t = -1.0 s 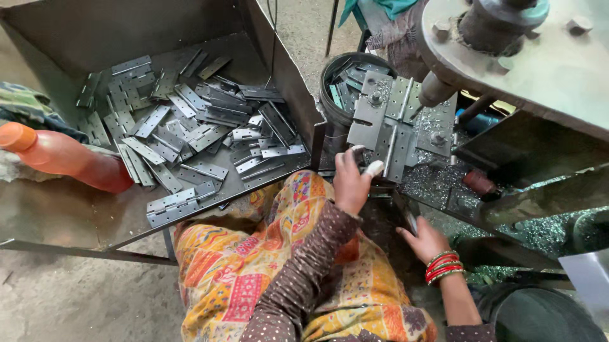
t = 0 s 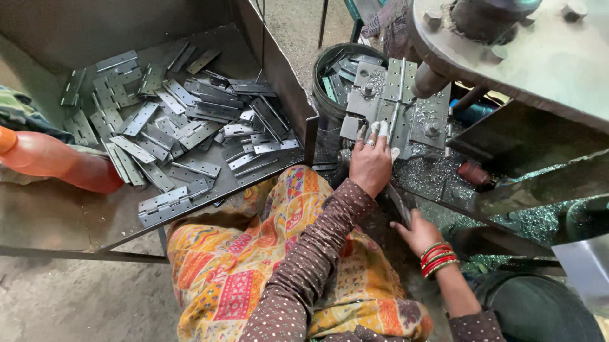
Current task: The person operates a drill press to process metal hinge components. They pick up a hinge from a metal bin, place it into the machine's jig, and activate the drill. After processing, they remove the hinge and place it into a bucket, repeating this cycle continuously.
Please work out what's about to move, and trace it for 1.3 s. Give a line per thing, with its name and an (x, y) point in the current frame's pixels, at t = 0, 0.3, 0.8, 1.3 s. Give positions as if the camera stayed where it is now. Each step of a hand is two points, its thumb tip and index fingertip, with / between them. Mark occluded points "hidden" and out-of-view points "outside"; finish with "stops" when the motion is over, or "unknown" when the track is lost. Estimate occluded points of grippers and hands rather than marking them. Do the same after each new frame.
steel butt hinge: (394, 127) (393, 124) (393, 113) (396, 102)
left hand: (388, 152)/(383, 141) (386, 152)/(381, 142) (389, 136)/(384, 129) (389, 131)/(385, 124)
right hand: (394, 222)/(414, 219) (387, 227)/(402, 225) (390, 226)/(408, 224) (393, 224)/(413, 222)

